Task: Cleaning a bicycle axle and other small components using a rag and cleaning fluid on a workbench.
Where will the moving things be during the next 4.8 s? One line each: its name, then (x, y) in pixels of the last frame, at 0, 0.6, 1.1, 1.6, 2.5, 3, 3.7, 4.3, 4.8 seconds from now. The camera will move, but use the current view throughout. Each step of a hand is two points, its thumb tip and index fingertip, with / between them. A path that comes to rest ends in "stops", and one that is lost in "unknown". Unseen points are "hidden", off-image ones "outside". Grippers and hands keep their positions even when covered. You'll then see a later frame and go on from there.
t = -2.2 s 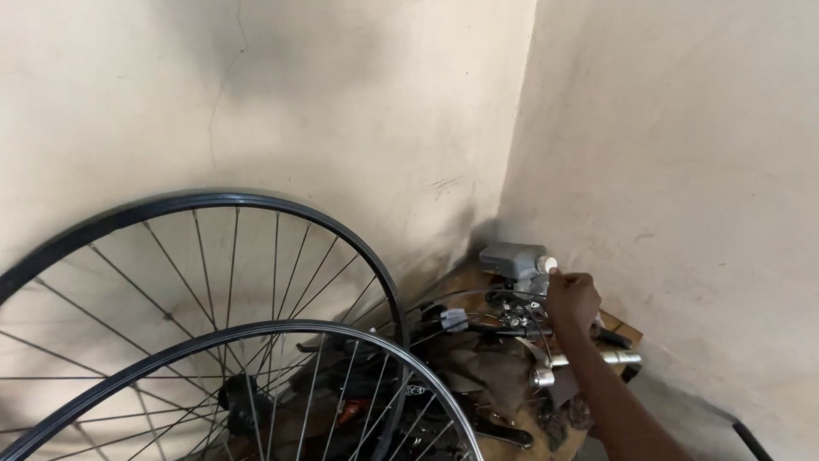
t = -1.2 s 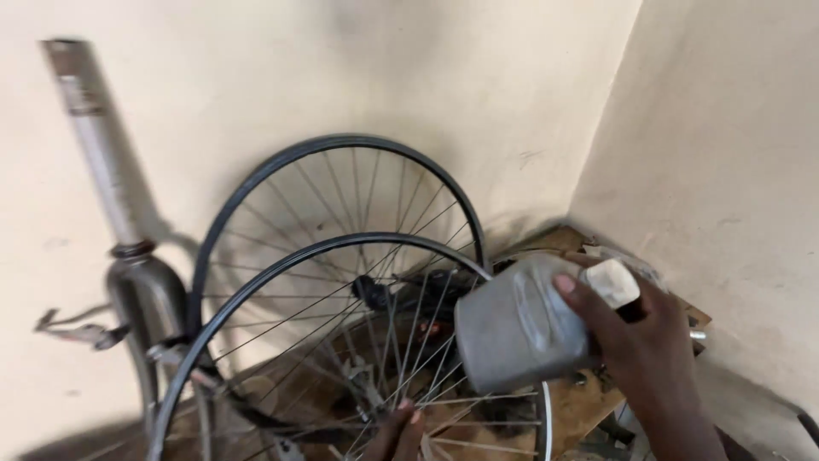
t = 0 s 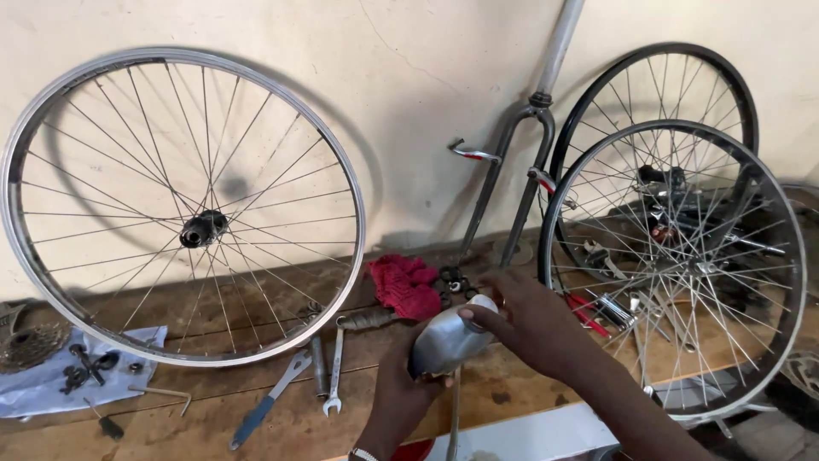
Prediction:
grey plastic oil bottle with yellow label: (450, 339) (434, 263) (428, 236) (431, 221) (445, 226) stops
white bottle cap: (482, 307) (464, 238) (466, 210) (472, 298) (439, 298) (490, 296) (369, 325) (358, 346) (258, 379)
red rag: (404, 286) (404, 286) (404, 286) (404, 286) (415, 255) (458, 263) (453, 270) stops
left hand: (450, 385)/(438, 327) (428, 294)/(424, 252) (416, 262)/(416, 223) (433, 246)/(415, 223) (402, 256)/(404, 246) (442, 295)/(441, 289) (375, 342)/(371, 320) (362, 366)/(359, 337) (285, 381)/(256, 380)
right hand: (465, 316)/(470, 300) (445, 246)/(464, 244) (459, 229)/(452, 208) (461, 314)/(464, 293) (429, 302)/(446, 269) (480, 293)/(509, 290) (405, 309)/(406, 307) (410, 307)/(409, 300) (298, 378)/(329, 358)

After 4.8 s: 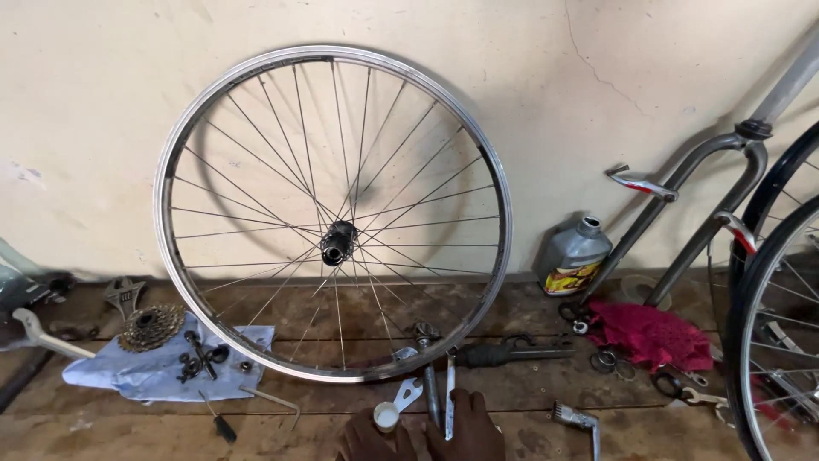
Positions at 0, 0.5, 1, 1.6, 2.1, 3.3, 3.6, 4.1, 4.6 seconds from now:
white bottle cap: (385, 416) (448, 399) (482, 398) (477, 396) stops
red rag: (649, 334) (649, 334) (649, 334) (649, 334) (649, 334) (563, 362) (463, 374) (292, 403) (225, 426)
left hand: (408, 420)/(378, 413) (448, 415)/(439, 389) (467, 419)/(466, 398) (426, 420)/(431, 410) (449, 397)/(449, 395) (532, 346)/(527, 322) (420, 343)/(425, 338) (187, 384)/(192, 377) (166, 351)/(185, 331)
right hand: (425, 421)/(453, 400) (482, 390)/(481, 386) (470, 408)/(478, 385) (471, 407)/(488, 379) (520, 367)/(512, 383) (610, 314)/(592, 315) (478, 352)/(474, 359) (331, 352)/(328, 375) (261, 395)/(261, 391)

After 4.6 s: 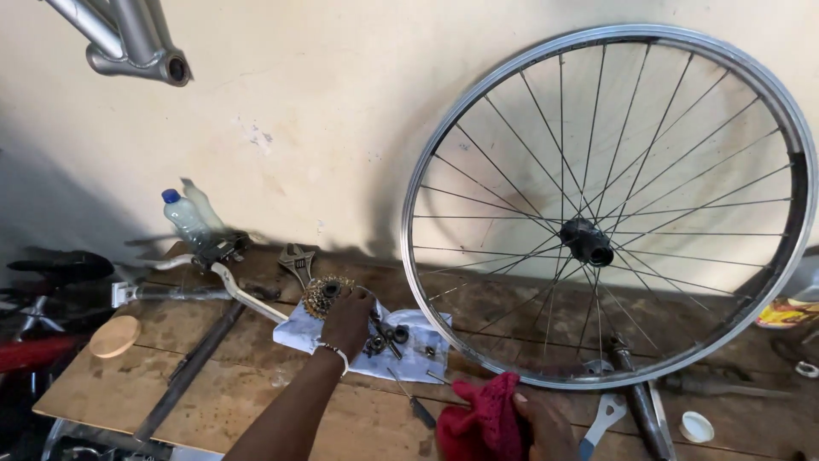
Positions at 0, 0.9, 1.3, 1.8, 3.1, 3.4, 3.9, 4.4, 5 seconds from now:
red rag: (484, 420) (465, 413) (430, 385) (427, 386) (414, 393) (418, 398) (416, 402) (422, 398) (436, 406)
dark metal bicycle axle: (383, 333) (370, 320) (392, 339) hidden hidden hidden hidden (396, 321) (393, 311)
left hand: (355, 326)/(372, 309) (351, 302)/(350, 298) (405, 338)/(406, 324) (401, 334)/(408, 314) (408, 347)/(394, 314) (407, 338)/(403, 317) (413, 343)/(407, 325) (404, 326)/(403, 316) (388, 316)/(401, 311)
right hand: (522, 395)/(508, 389) (487, 392)/(485, 375) (422, 354)/(421, 349) (427, 330)/(414, 338) (422, 324)/(408, 341) (424, 323)/(411, 342) (419, 321)/(412, 326) (426, 322)/(430, 315) (438, 329)/(433, 315)

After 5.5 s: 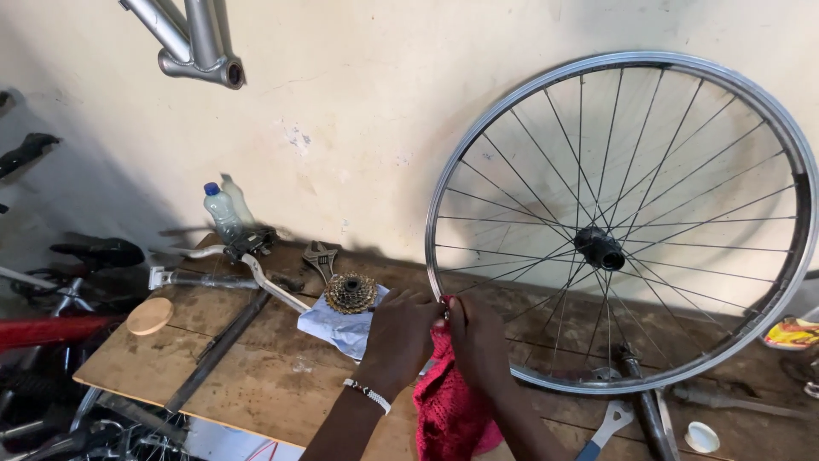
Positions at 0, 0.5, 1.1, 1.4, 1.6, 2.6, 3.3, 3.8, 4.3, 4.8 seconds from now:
red rag: (450, 394) (453, 390) (445, 394) (445, 392) (447, 390) (453, 393) (456, 388) (453, 389) (449, 375) (448, 391)
dark metal bicycle axle: (442, 311) (431, 299) hidden hidden hidden (449, 313) (434, 342) (431, 349) (423, 327) (427, 310)
left hand: (421, 324)/(441, 327) (429, 300)/(437, 294) (431, 306)/(445, 292) (435, 315)/(447, 298) (443, 319)/(449, 303) (440, 324)/(439, 289) (448, 320)/(447, 309) (439, 323)/(443, 329) (421, 305)/(430, 295) (431, 305)/(434, 291)
right hand: (453, 302)/(446, 318) (454, 307)/(445, 320) (444, 308)/(451, 301) (448, 302)/(442, 299) (456, 308)/(449, 306) (459, 314)/(460, 304) (449, 302)/(444, 312) (447, 304)/(445, 318) (472, 305)/(459, 314) (426, 330)/(423, 307)

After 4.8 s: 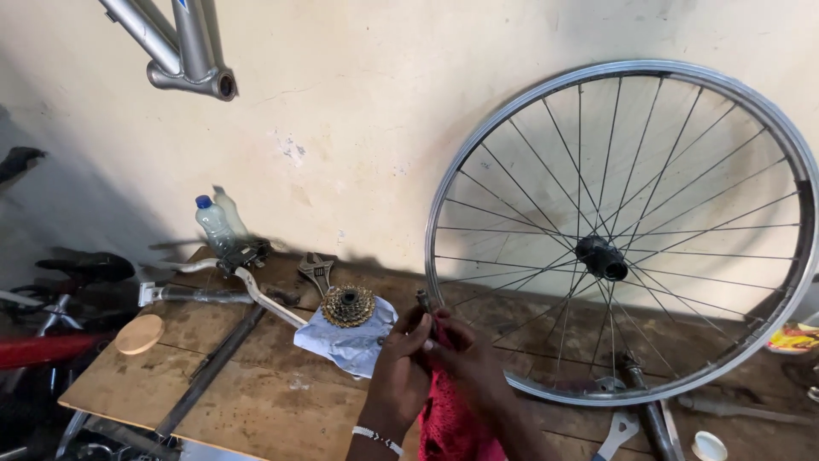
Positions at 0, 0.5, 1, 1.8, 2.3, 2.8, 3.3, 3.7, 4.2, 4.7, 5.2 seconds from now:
red rag: (450, 407) (429, 382) (424, 370) (431, 349) (423, 362) (429, 357) (419, 335) (412, 334) (423, 347) (432, 353) (431, 368)
dark metal bicycle axle: (426, 323) (447, 303) (452, 326) (429, 332) (416, 336) (418, 331) (420, 325) hidden hidden hidden (419, 379)
left hand: (430, 318)/(433, 303) (406, 336)/(419, 331) (371, 326)/(399, 315) (372, 308)/(398, 320) (384, 289)/(399, 299) (397, 296)/(404, 316) (397, 297)/(424, 301) (429, 308)/(425, 334) (415, 311)/(419, 317) (417, 323)/(409, 327) (383, 306)/(392, 313)
right hand: (426, 343)/(423, 320) (445, 311)/(433, 304) (466, 328)/(466, 321) (420, 359)/(435, 374) (429, 366)/(437, 365) (424, 355)/(441, 370) (430, 346)/(434, 350) (433, 355)/(438, 335) (432, 340)/(435, 356) (435, 379)/(434, 371) (447, 367)/(445, 351)

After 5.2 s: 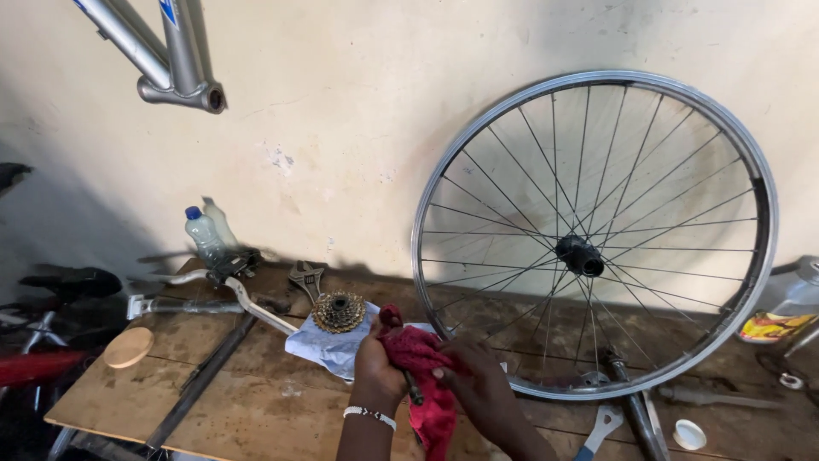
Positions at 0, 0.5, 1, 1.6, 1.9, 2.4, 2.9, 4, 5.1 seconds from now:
red rag: (422, 371) (429, 355) (443, 366) (416, 348) (435, 366) (431, 348) (427, 351) (453, 402) (441, 410)
dark metal bicycle axle: (411, 384) hidden hidden hidden hidden hidden (426, 342) (340, 370) (401, 272)
left hand: (373, 313)/(383, 320) (390, 305)/(397, 304) (391, 304)/(403, 309) (409, 349)/(408, 338) (416, 364)/(419, 351) (389, 303)/(386, 287) (400, 313)/(406, 320) (342, 375)/(357, 368) (401, 289)/(418, 283)
right hand: (437, 369)/(435, 353) (436, 359)/(439, 343) (459, 332)/(448, 343) (447, 354)/(438, 336) (447, 340)/(440, 338) (471, 331)/(453, 343) (443, 355)/(439, 358) (408, 389)/(412, 383) (456, 329)/(445, 318)

